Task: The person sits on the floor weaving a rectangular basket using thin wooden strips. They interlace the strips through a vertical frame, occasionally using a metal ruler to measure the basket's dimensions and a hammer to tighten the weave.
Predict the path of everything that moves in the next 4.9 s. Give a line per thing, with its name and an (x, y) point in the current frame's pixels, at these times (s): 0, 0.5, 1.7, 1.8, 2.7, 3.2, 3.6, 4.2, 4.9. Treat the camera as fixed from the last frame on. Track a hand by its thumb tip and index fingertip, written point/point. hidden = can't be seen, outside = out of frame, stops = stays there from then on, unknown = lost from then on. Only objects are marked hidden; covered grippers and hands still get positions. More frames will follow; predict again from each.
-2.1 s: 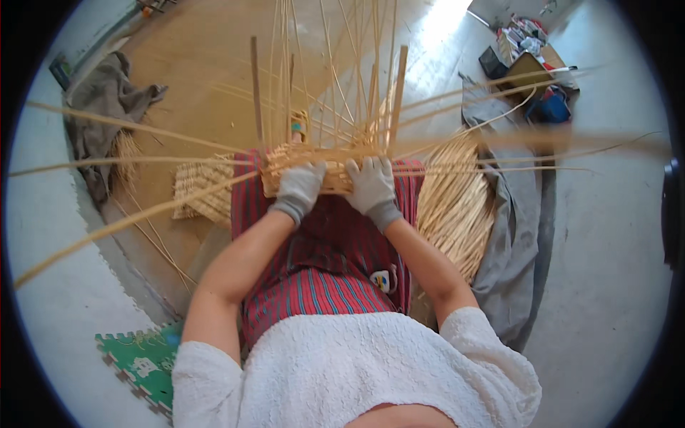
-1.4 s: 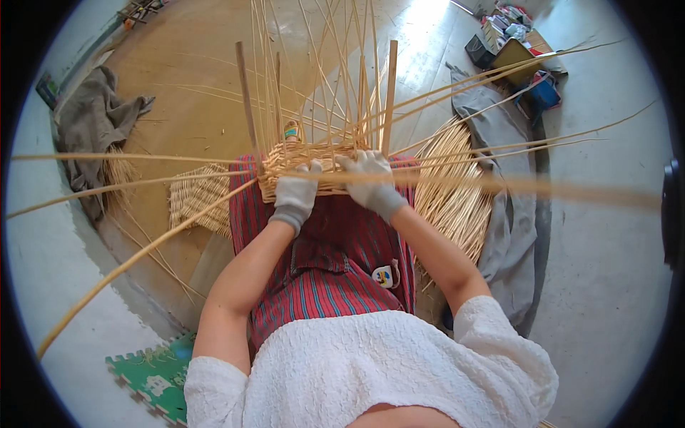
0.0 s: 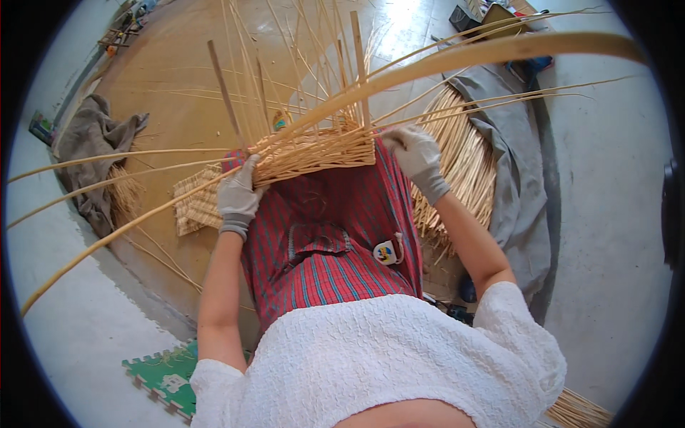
rectangular wicker basket: (312, 148) (314, 151) (313, 149) (313, 149) (313, 149) (311, 146) (313, 140) (296, 135) (310, 133)
white and blue tape measure: (385, 253) (385, 253) (345, 234) (340, 233) (410, 98) (258, 96) (216, 110) (294, 74) (394, 37)
left hand: (268, 188)/(256, 157) (270, 187)/(256, 156) (342, 221)/(349, 220) (342, 224)/(343, 216) (207, 133)/(208, 127) (256, 134)/(265, 123) (256, 154)/(261, 144) (235, 97)/(224, 72) (215, 65)/(224, 55)
right hand: (383, 138)/(387, 134) (376, 154)/(381, 154) (344, 207)/(333, 192) (342, 207)/(330, 196) (392, 95)/(392, 102) (242, 75)/(242, 89) (209, 92)/(210, 107) (270, 56)/(280, 74) (376, 35)/(381, 40)

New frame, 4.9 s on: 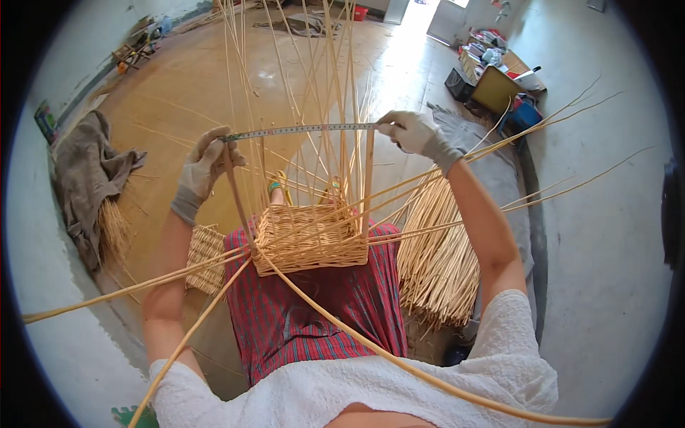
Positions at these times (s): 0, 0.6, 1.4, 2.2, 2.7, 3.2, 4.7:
rectangular wicker basket: (310, 238) (313, 235) (310, 249) (317, 252) (308, 250) (311, 252) (311, 243)
white and blue tape measure: (400, 137) (393, 148) (387, 207) (406, 141) (383, 252) (376, 331) (376, 331)
left hand: (217, 143)/(226, 131) (220, 141)/(233, 130) (238, 188)/(247, 194) (213, 143)/(225, 133) (220, 224)/(224, 216) (294, 273)/(272, 255) (287, 254)/(285, 256)
right hand: (380, 128)/(384, 130) (376, 134)/(375, 142) (379, 178)/(374, 192) (386, 128)/(386, 129) (369, 254)/(362, 235) (360, 225)/(352, 233) (351, 253)/(342, 251)

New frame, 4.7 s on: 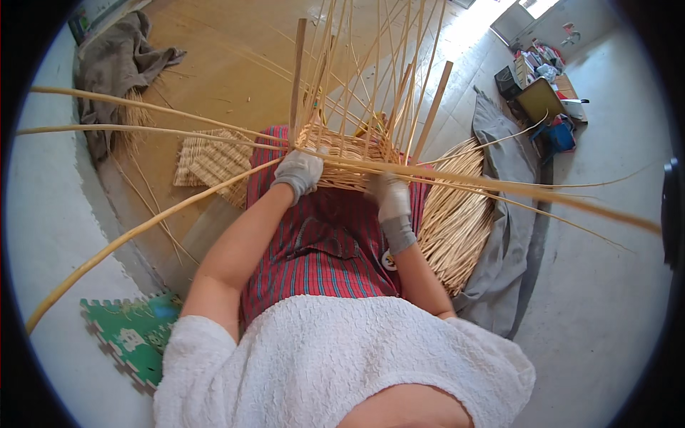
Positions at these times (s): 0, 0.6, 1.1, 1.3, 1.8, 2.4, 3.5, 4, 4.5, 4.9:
rectangular wicker basket: (345, 158) (337, 162) (338, 162) (344, 160) (344, 163) (342, 159) (345, 163) (355, 162) (384, 126) (375, 137)
left hand: (317, 164)/(313, 167) (327, 166)/(320, 171) (320, 160)/(312, 165) (321, 162)/(312, 161) (340, 151)/(320, 156) (367, 167)/(362, 172) (349, 180)/(365, 143) (323, 165)/(320, 143) (337, 73)/(349, 83) (335, 96)/(342, 99)
right hand: (385, 174)/(375, 172) (379, 148)/(377, 140) (370, 74)/(363, 73) (414, 159)/(386, 164) (411, 164)/(387, 170) (404, 125)/(404, 117) (379, 194)/(391, 167) (396, 170)/(414, 138) (424, 131)/(434, 127) (411, 143)/(420, 139)

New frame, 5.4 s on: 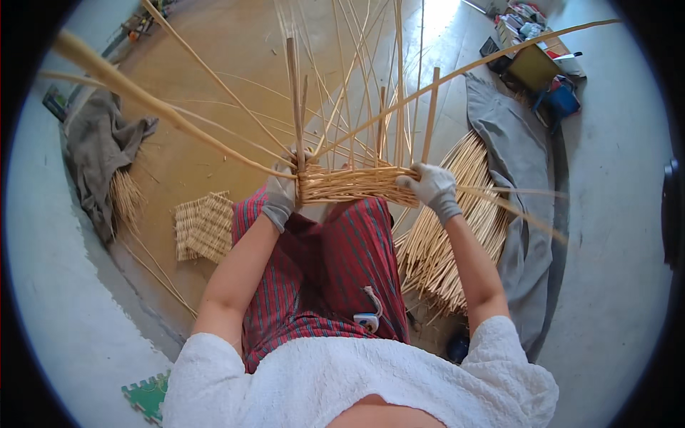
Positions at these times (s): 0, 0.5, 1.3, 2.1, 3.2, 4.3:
rectangular wicker basket: (356, 183) (335, 225) (329, 224) (304, 222) (321, 215) (316, 218)
left hand: (283, 147)/(299, 142) (256, 189)/(279, 186) (293, 236)/(274, 209) (233, 200)/(271, 206) (288, 228)/(274, 219) (291, 232)/(274, 226)
right hand: (397, 178)/(414, 170) (377, 228)/(398, 213) (253, 231)/(265, 236) (342, 214)/(341, 243) (268, 157)/(262, 123) (361, 214)/(332, 222)

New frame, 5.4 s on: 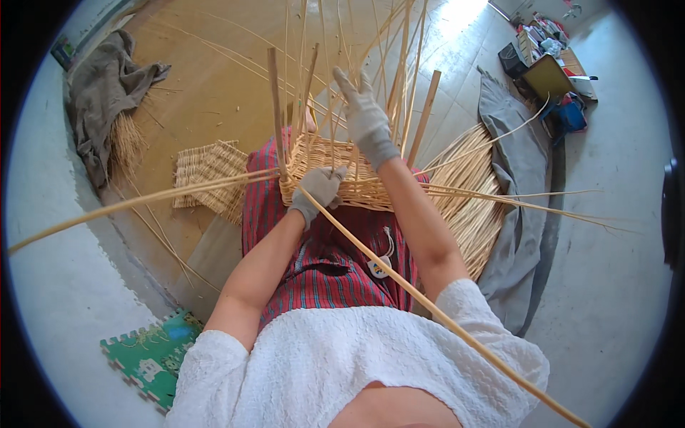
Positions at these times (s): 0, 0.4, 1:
left hand: (345, 172)/(340, 182) (351, 157)/(331, 148) (380, 165)/(373, 170)
right hand: (358, 109)/(363, 81) (422, 174)/(422, 169) (403, 117)/(408, 87)

